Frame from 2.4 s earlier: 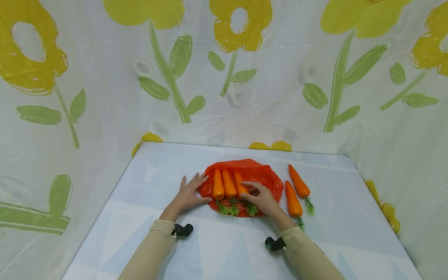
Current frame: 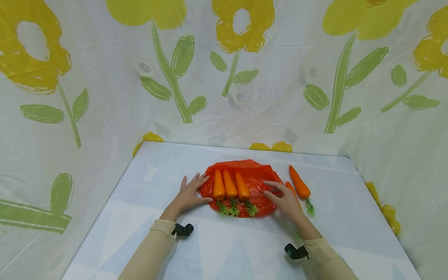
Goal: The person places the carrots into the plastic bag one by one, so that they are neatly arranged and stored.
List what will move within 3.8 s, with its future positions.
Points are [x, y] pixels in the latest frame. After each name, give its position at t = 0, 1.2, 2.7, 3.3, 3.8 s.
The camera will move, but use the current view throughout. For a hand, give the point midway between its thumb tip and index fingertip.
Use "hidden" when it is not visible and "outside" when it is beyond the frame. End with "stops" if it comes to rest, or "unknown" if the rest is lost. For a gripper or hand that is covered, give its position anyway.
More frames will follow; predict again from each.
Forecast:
orange toy carrot: [291, 191] [291, 191] [291, 191] [291, 191] [293, 202]
right hand: [263, 188] [276, 189] [291, 193] [292, 198] [292, 202]

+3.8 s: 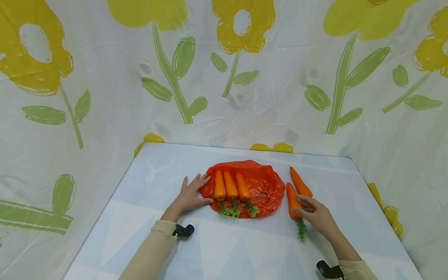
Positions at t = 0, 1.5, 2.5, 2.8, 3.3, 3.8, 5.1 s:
orange toy carrot: [293, 203] [293, 202] [295, 200] [294, 199] [294, 197] [292, 195] [284, 193]
right hand: [293, 203] [291, 207] [292, 206] [292, 206] [292, 203] [291, 202] [283, 200]

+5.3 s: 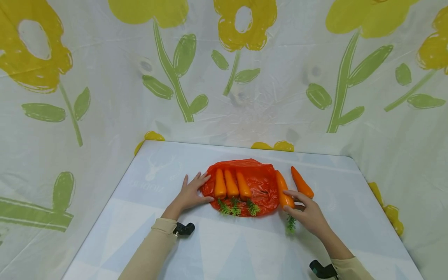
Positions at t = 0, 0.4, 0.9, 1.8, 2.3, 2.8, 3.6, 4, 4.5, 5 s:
orange toy carrot: [284, 192] [279, 192] [274, 192] [264, 190] [260, 189] [256, 187] stops
right hand: [282, 199] [278, 200] [273, 199] [262, 195] [258, 192] [253, 190] [251, 190] [252, 190] [255, 190] [258, 191]

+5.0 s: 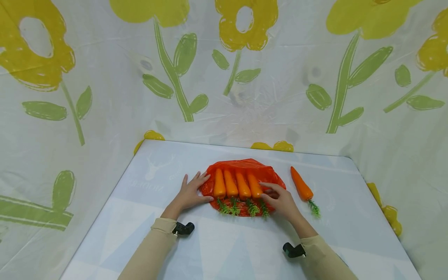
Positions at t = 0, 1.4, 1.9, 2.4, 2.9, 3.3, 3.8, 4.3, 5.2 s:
right hand: [258, 190] [274, 190] [279, 190] [285, 190] [291, 189] [296, 188] [301, 186] [305, 187] [300, 190]

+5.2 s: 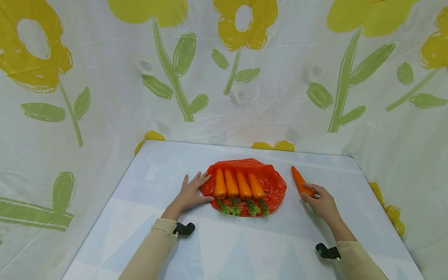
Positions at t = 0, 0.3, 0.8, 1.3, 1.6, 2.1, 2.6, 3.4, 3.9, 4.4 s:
right hand: [301, 190] [301, 191] [299, 193] [299, 195] [299, 194] [300, 195] [300, 195] [297, 195] [295, 193] [292, 192]

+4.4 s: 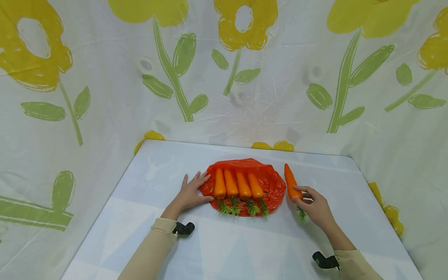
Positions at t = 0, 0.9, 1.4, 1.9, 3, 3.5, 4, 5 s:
orange toy carrot: [293, 184] [287, 183] [284, 185] [281, 187] [274, 189] [271, 189] [270, 188] [267, 186]
right hand: [292, 192] [288, 194] [286, 195] [283, 197] [275, 199] [272, 197] [269, 195] [266, 193]

